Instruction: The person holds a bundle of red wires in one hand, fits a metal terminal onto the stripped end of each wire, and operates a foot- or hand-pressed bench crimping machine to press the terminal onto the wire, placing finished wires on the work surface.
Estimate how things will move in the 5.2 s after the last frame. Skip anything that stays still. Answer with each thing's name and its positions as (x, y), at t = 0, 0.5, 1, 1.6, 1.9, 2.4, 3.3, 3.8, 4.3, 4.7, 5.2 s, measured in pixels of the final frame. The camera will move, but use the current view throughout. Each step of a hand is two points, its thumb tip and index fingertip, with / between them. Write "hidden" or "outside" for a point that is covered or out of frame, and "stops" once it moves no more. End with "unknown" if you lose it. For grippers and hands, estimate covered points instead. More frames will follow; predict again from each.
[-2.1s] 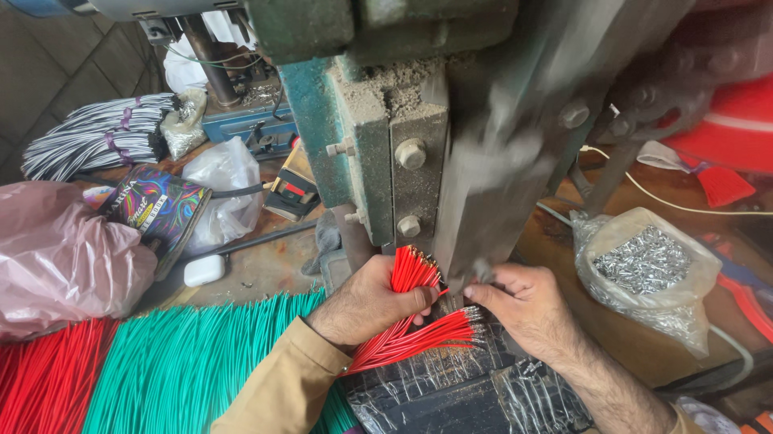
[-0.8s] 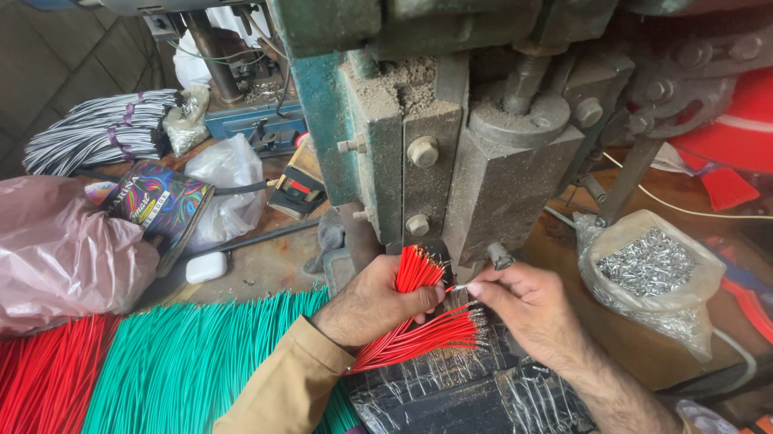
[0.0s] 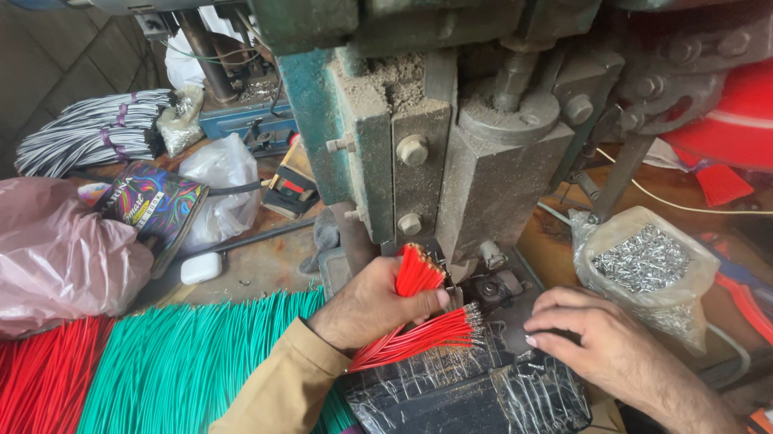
small metal terminal: hidden (481, 277) (459, 285) hidden hidden hidden hidden hidden hidden hidden hidden
small metal terminal: hidden hidden hidden hidden (517, 335) (461, 284) (452, 284) hidden hidden hidden hidden
right hand: (530, 337)/(528, 319) (503, 285)/(494, 278) (471, 287)/(464, 285) (532, 357)/(523, 343) (526, 340)/(525, 328) (480, 288)/(471, 279) (468, 292)/(460, 287) (543, 352)/(535, 341) (530, 307)/(524, 308) (477, 287)/(467, 277) (469, 287)/(462, 285)

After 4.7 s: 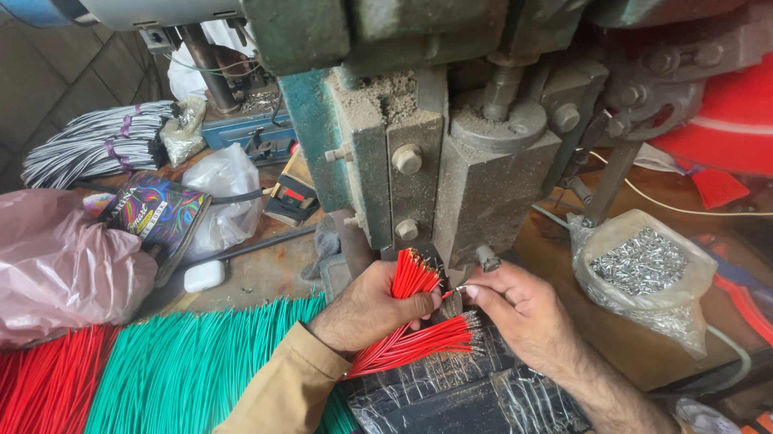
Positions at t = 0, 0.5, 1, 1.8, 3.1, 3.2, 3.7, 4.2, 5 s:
small metal terminal: (461, 288) (457, 290) (464, 306) hidden hidden hidden hidden hidden hidden
right hand: (477, 291)/(467, 281) (470, 291)/(463, 290) (485, 308)/(473, 302) (491, 298)/(479, 287) (532, 376)/(531, 367) (534, 370)/(537, 361) (535, 321)/(523, 306) (479, 290)/(467, 279) (467, 292)/(462, 288)

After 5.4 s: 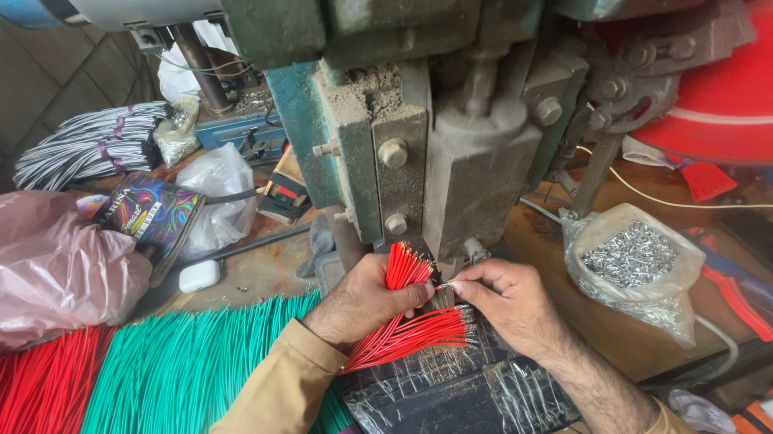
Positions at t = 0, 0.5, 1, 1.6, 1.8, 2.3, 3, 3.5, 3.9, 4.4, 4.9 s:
small metal terminal: hidden hidden (482, 283) (451, 286) (447, 286) hidden hidden hidden hidden hidden hidden
handful of metal terminals: hidden hidden hidden hidden hidden hidden (632, 255) (518, 344) stops
small metal terminal: hidden hidden hidden hidden hidden hidden hidden hidden (515, 283) (451, 288) (451, 287)
left hand: (430, 292)/(428, 295) (435, 303)/(435, 294) (435, 301)/(432, 296) (429, 297)/(427, 297) (426, 296)/(426, 296) (439, 313)/(431, 302) (438, 307)/(432, 302) (437, 301)/(430, 304) (436, 302)/(434, 297) (430, 294)/(429, 300) (429, 295)/(427, 299)
right hand: (460, 287)/(453, 283) (518, 370)/(516, 361) (502, 290)/(493, 287) (464, 289)/(459, 287) (461, 288)/(456, 286) (614, 252)/(616, 238) (638, 253)/(625, 239) (538, 346)/(523, 337) (524, 291)/(516, 283) (469, 288)/(461, 283) (463, 291)/(459, 287)

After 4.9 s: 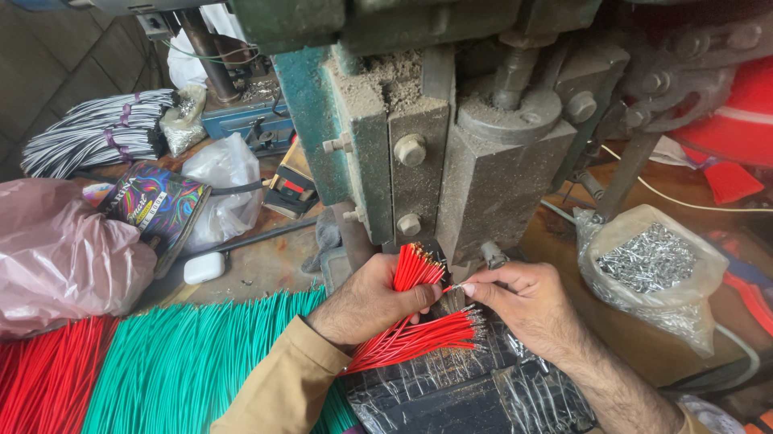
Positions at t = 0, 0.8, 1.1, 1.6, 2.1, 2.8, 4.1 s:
small metal terminal: hidden hidden (511, 282) (466, 285) (461, 286) hidden hidden
left hand: (437, 294)/(434, 298) (449, 311)/(442, 300) (442, 298)/(442, 297) (439, 298)/(441, 293) stops
right hand: (472, 290)/(467, 286) (533, 313)/(526, 302) (534, 288)/(517, 280) (478, 285)/(469, 280) (474, 289)/(467, 285) (528, 330)/(523, 314) (475, 288)/(469, 284)

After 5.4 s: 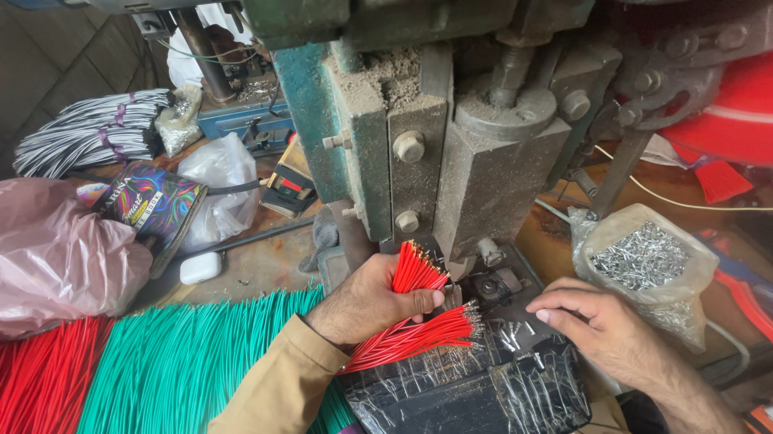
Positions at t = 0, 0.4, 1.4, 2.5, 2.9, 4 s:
small metal terminal: hidden (527, 325) (467, 282) (466, 279) (458, 283) hidden
right hand: (539, 316)/(529, 312) (530, 332)/(536, 322) (482, 289)/(472, 283) (484, 283)/(475, 273) (474, 286)/(468, 282) (524, 321)/(519, 310)

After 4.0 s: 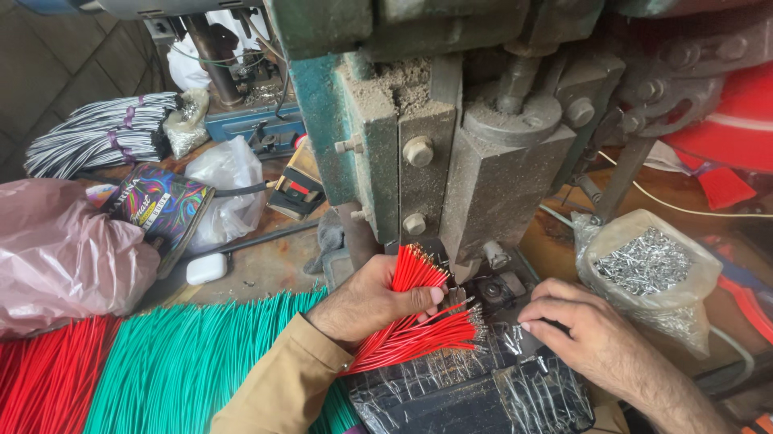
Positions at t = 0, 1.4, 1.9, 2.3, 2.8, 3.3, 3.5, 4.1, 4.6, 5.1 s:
small metal terminal: hidden (501, 295) (461, 289) (468, 297) hidden hidden hidden hidden hidden hidden
small metal terminal: hidden hidden hidden hidden hidden hidden (486, 285) (461, 289) (466, 301) hidden
left hand: (441, 295)/(444, 297) (444, 303)/(445, 292) (441, 297)/(440, 300) (445, 295)/(445, 294) (449, 314)/(442, 305) (443, 302)/(442, 297) (439, 299)/(441, 294) (443, 295)/(439, 299) (445, 294)/(439, 297) (447, 306)/(441, 303)
right hand: (527, 325)/(522, 314) (516, 304)/(509, 294) (477, 291)/(471, 289) (477, 291)/(469, 288) (510, 320)/(499, 310) (524, 313)/(509, 301) (505, 294)/(496, 286) (476, 293)/(470, 288) (478, 292)/(471, 291) (513, 339)/(502, 323)

